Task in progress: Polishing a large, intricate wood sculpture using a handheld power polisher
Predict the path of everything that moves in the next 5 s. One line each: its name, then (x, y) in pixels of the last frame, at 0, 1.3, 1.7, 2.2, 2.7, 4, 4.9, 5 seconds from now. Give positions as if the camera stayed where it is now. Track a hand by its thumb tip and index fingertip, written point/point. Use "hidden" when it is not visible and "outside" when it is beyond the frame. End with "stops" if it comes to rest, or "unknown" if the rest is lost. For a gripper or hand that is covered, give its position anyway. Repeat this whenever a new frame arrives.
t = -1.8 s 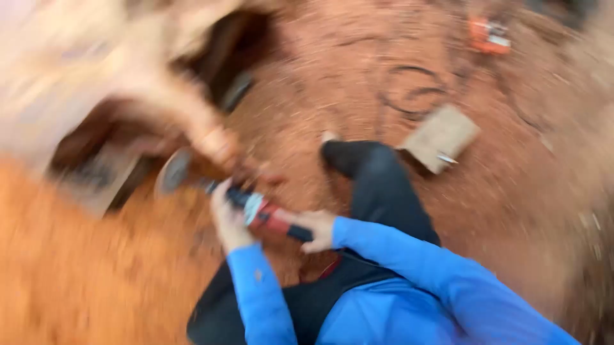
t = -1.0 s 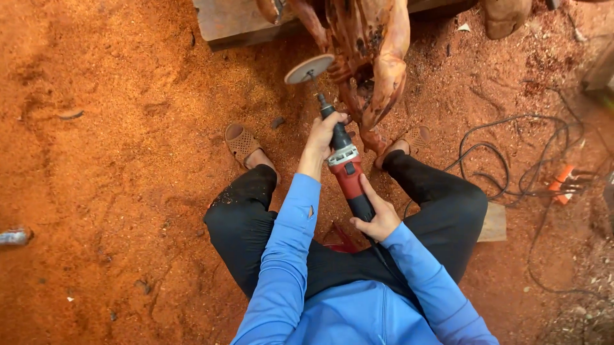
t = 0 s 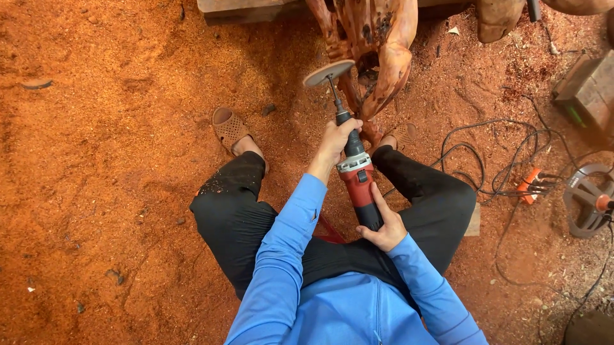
red and black power polisher with sanding disc: (354, 162) (370, 191) (355, 151) (354, 142) (341, 134) (334, 125) (336, 131) (339, 130)
left hand: (364, 121)/(360, 126) (370, 153)/(370, 155) (368, 104)/(366, 114) (370, 102)/(366, 109) (355, 101)/(343, 108) (343, 90)/(339, 97) (345, 99)/(338, 103) (350, 98)/(341, 101)
right hand: (357, 228)/(373, 185) (384, 265)/(393, 210) (358, 229)/(376, 177) (351, 218)/(373, 171) (341, 212)/(360, 165) (345, 197)/(353, 150) (344, 199)/(356, 155) (344, 199)/(357, 155)

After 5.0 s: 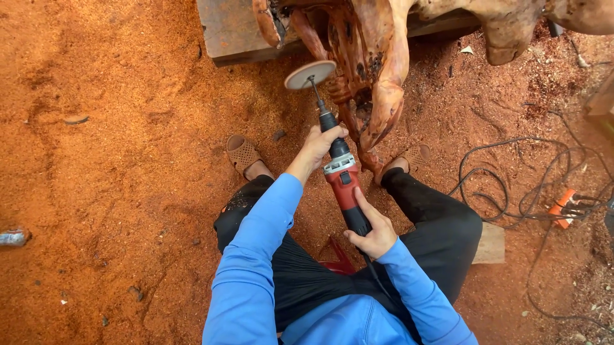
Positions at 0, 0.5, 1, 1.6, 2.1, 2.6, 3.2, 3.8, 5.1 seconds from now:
red and black power polisher with sanding disc: (340, 163) (333, 152) (327, 142) (335, 146) (338, 150) (347, 138) (344, 132) (342, 136) (358, 162)
left hand: (349, 133)/(341, 134) (341, 118)/(338, 122) (336, 107)/(335, 109) (340, 112)/(339, 109) (343, 117)/(341, 121) (359, 101)/(355, 108) (355, 95)/(346, 102) (356, 100)/(346, 107) (366, 124)/(354, 134)
right hand: (346, 231)/(358, 188) (343, 223)/(351, 177) (343, 212)/(347, 167) (349, 217)/(353, 172) (352, 222)/(356, 176) (351, 210)/(365, 162) (348, 205)/(360, 159) (347, 209)/(358, 163) (361, 247)/(379, 191)

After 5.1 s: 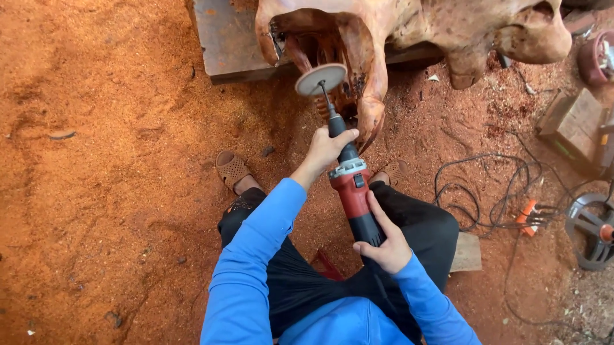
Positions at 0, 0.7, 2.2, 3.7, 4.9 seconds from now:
red and black power polisher with sanding disc: (349, 167) (351, 179) (352, 155) (429, 89) (440, 104)
left hand: (356, 132)/(345, 142) (361, 147)/(353, 155) (363, 118)/(349, 130) (394, 51)/(398, 53) (415, 63)/(406, 68)
right hand: (355, 245)/(369, 193) (355, 258)/(373, 206) (348, 234)/(369, 185) (515, 150)/(472, 96) (507, 182)/(476, 122)

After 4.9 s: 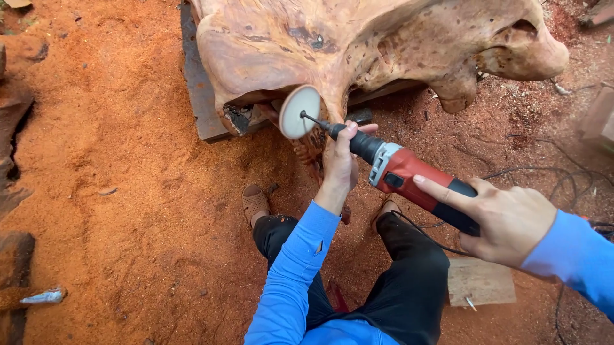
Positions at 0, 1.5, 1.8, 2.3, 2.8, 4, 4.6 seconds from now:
red and black power polisher with sanding disc: (383, 161) (363, 164) (379, 170) (376, 174) (371, 172) (378, 203) (341, 186)
left hand: (354, 125)/(353, 127) (335, 127)/(355, 126) (354, 129)/(354, 128) (350, 132)/(349, 130) (345, 131)/(362, 133) (363, 157)/(375, 160) (361, 156)/(339, 148)
right hand: (457, 238)/(417, 178) (430, 235)/(393, 183) (432, 246)/(413, 190) (428, 253)/(408, 195) (430, 250)/(403, 193) (427, 293)/(411, 230) (319, 270)/(358, 214)

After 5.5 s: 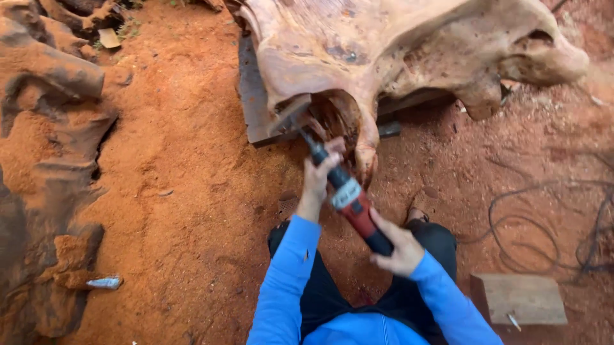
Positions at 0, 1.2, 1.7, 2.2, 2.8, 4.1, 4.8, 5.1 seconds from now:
red and black power polisher with sanding disc: (345, 194) (334, 164) (344, 185) (316, 163) (322, 165) (335, 229) (318, 159) (333, 174)
left hand: (339, 153)/(340, 144) (308, 128)/(305, 113) (327, 137)/(334, 134) (300, 128)/(298, 130) (302, 129)/(312, 115) (326, 200)/(328, 195) (290, 126)/(305, 120) (302, 147)/(314, 130)
right hand: (370, 257)/(372, 211) (378, 231)/(362, 181) (390, 257)/(383, 202) (368, 229)/(345, 184) (371, 237)/(356, 188) (360, 304)/(366, 241) (373, 224)/(345, 177) (399, 239)/(367, 189)

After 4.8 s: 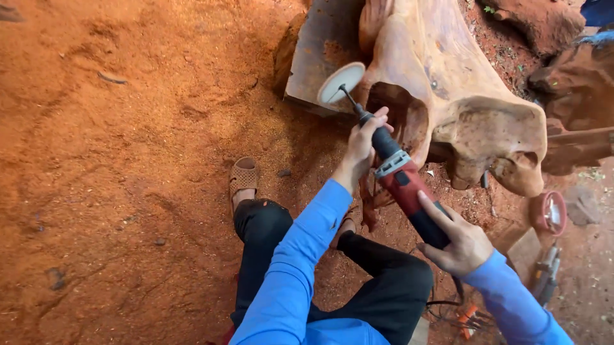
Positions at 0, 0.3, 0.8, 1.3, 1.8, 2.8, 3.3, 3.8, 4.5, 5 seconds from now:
red and black power polisher with sanding disc: (392, 163) (392, 183) (381, 181) (385, 192) (389, 193) (355, 161) (359, 163) (360, 169) (364, 187) (368, 190)
left hand: (385, 116)/(392, 119) (377, 142)/(389, 132) (374, 138)/(382, 124) (376, 152)/(381, 160) (379, 155)/(386, 162) (359, 129)/(360, 138) (367, 133)/(367, 140) (364, 142)/(365, 146) (369, 158)/(370, 167) (370, 163)/(370, 172)
right hand: (416, 246)/(418, 194) (432, 269)/(425, 214) (410, 268)/(409, 212) (414, 275)/(411, 224) (426, 266)/(417, 223) (374, 231)/(373, 186) (366, 231)/(371, 189) (368, 237)/(373, 196) (373, 259)/(376, 217) (377, 263)/(379, 220)

